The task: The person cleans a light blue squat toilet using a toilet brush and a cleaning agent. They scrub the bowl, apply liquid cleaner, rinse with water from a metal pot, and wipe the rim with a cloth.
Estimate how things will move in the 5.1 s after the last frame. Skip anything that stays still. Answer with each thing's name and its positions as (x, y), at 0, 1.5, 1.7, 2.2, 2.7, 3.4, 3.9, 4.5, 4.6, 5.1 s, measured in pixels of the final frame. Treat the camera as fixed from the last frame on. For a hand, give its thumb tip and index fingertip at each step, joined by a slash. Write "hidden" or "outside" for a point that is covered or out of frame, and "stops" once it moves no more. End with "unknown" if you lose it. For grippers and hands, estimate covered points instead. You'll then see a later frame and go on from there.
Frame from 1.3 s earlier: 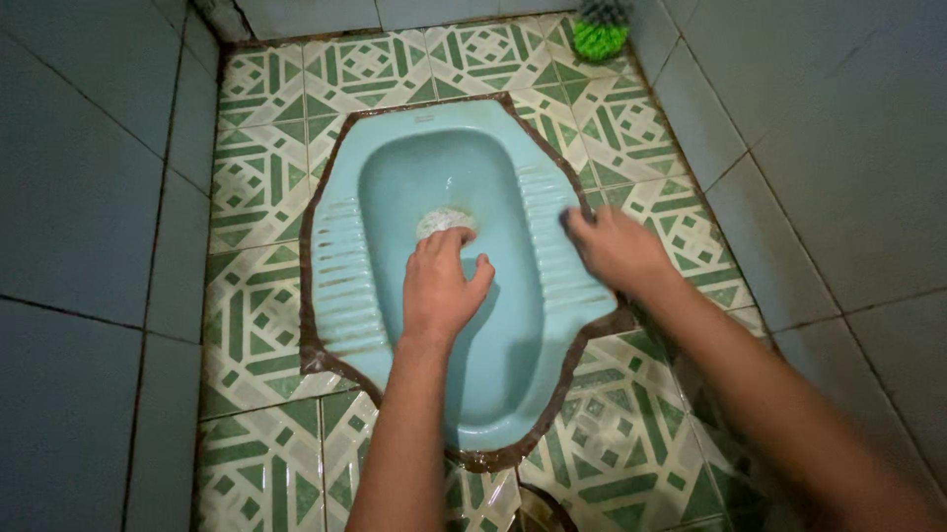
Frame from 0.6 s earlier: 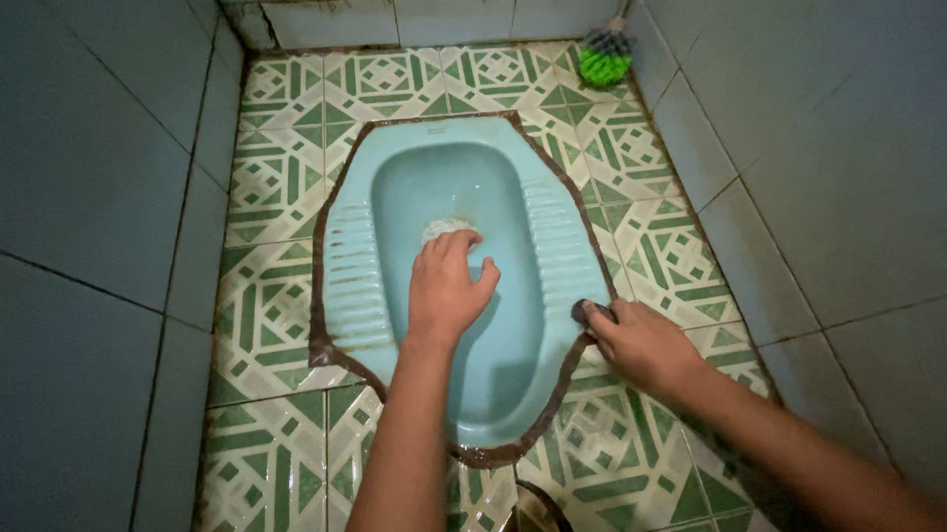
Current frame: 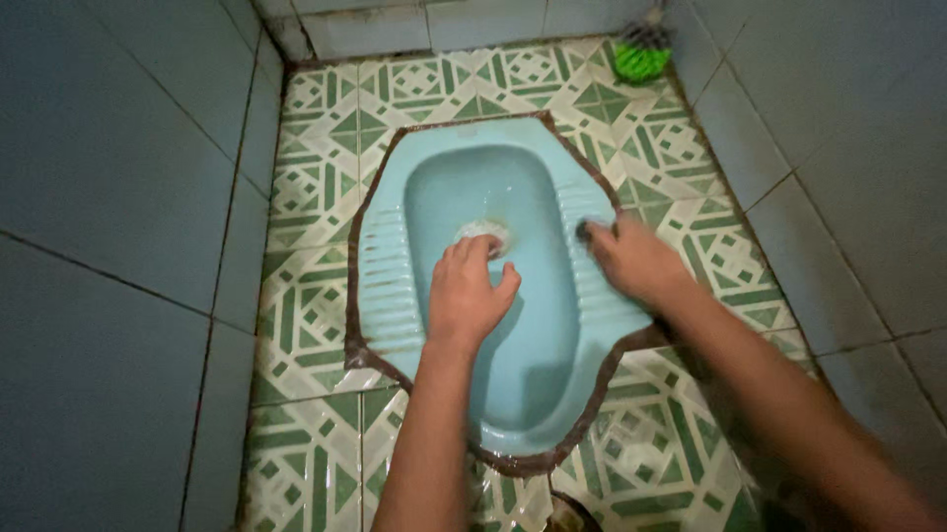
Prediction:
small dark hand scrub brush: (590, 232) (597, 156) (586, 226) (602, 198) (598, 294) (594, 196) (616, 310) (423, 302) (382, 332) (348, 269)
left hand: (507, 268)/(494, 246) (495, 256)/(482, 235) (492, 256)/(479, 233) (498, 257)/(484, 235) (496, 256)/(484, 233) (493, 261)/(479, 237) (444, 260)/(427, 238) (322, 317)/(309, 293) (304, 318)/(292, 295) (282, 319)/(274, 300)
right hand: (596, 247)/(599, 234) (591, 175)/(590, 158) (594, 243)/(587, 225) (601, 199)/(623, 209) (606, 303)/(603, 293) (595, 217)/(594, 198) (632, 332)/(618, 297) (453, 327)/(425, 300) (403, 349)/(373, 323) (360, 292)/(336, 274)

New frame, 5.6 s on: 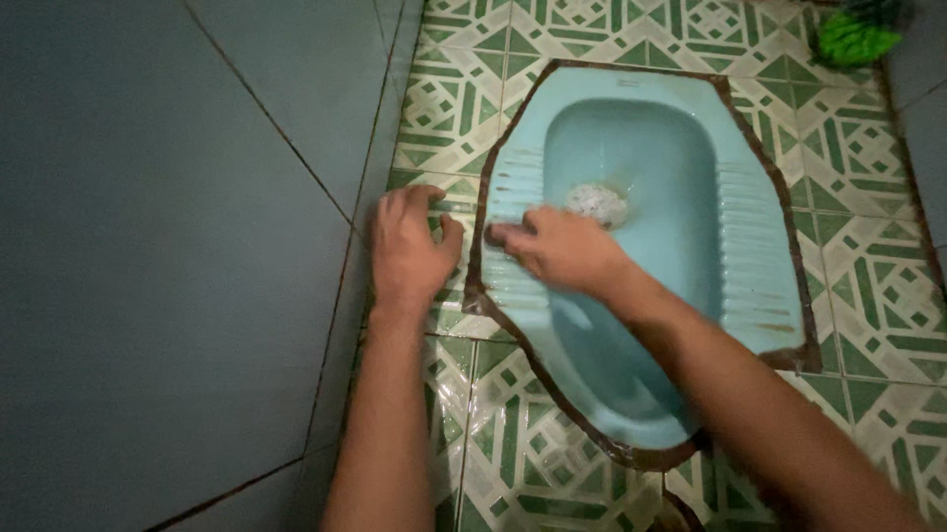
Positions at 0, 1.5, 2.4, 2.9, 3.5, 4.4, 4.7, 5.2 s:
small dark hand scrub brush: (500, 235) (498, 200) (513, 176) (510, 300) (519, 310) (520, 296) (517, 305) (524, 164)
right hand: (517, 255)/(504, 239) (512, 220)/(509, 204) (521, 202)/(516, 183) (532, 317)/(510, 296) (536, 322)/(521, 302) (539, 318)/(519, 288) (532, 309)/(529, 291) (524, 192)/(520, 169)

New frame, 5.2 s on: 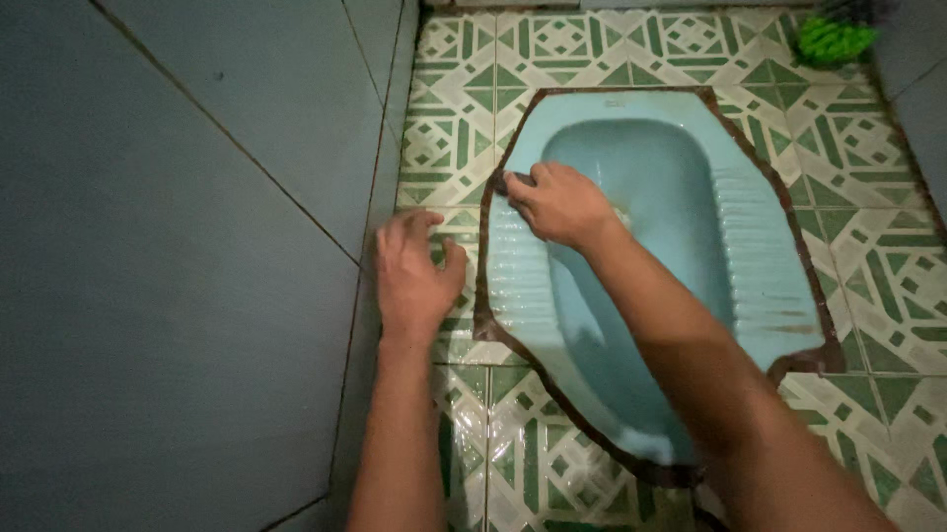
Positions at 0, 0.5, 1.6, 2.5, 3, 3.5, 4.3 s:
small dark hand scrub brush: (509, 183) (494, 223) (508, 265) (541, 362) (789, 394) (743, 506) (728, 471)
left hand: (446, 242)/(435, 218) (444, 241)/(435, 217) (449, 236)/(439, 211) (470, 220)/(462, 194) (605, 276)/(606, 247) (729, 368)/(742, 338) (717, 333)/(732, 299)
right hand: (512, 210)/(505, 188) (508, 242)/(500, 225) (524, 279)/(520, 264) (559, 383)/(541, 356) (798, 422)/(805, 381) (755, 524)/(744, 498) (744, 491)/(738, 436)

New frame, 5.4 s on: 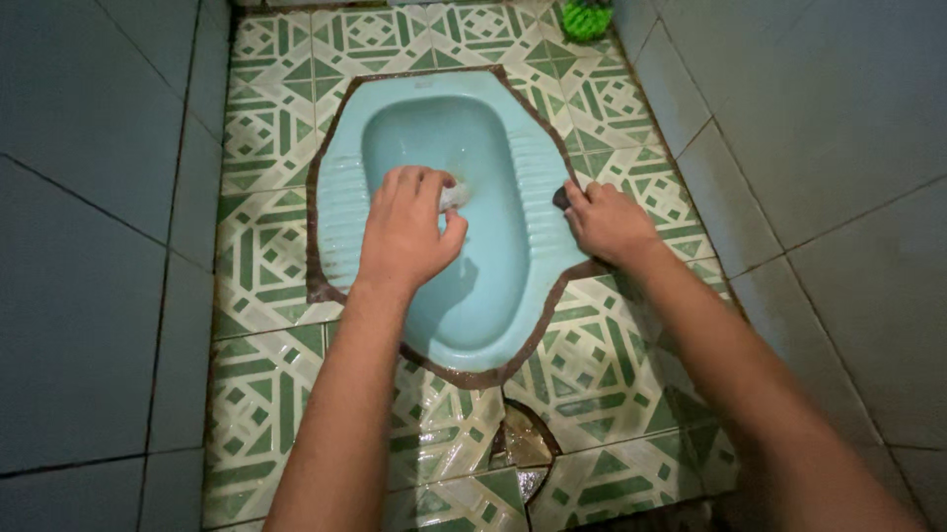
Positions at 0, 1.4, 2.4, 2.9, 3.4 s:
small dark hand scrub brush: (565, 199) (540, 223) (564, 379) (561, 435) (649, 282)
left hand: (448, 213)/(446, 182) (431, 209)/(427, 182) (495, 218)/(495, 188) (516, 238)/(518, 206) (522, 243)/(525, 210)
right hand: (566, 219)/(566, 188) (550, 238)/(540, 215) (575, 399)/(569, 356) (583, 445)/(550, 401) (651, 299)/(657, 280)

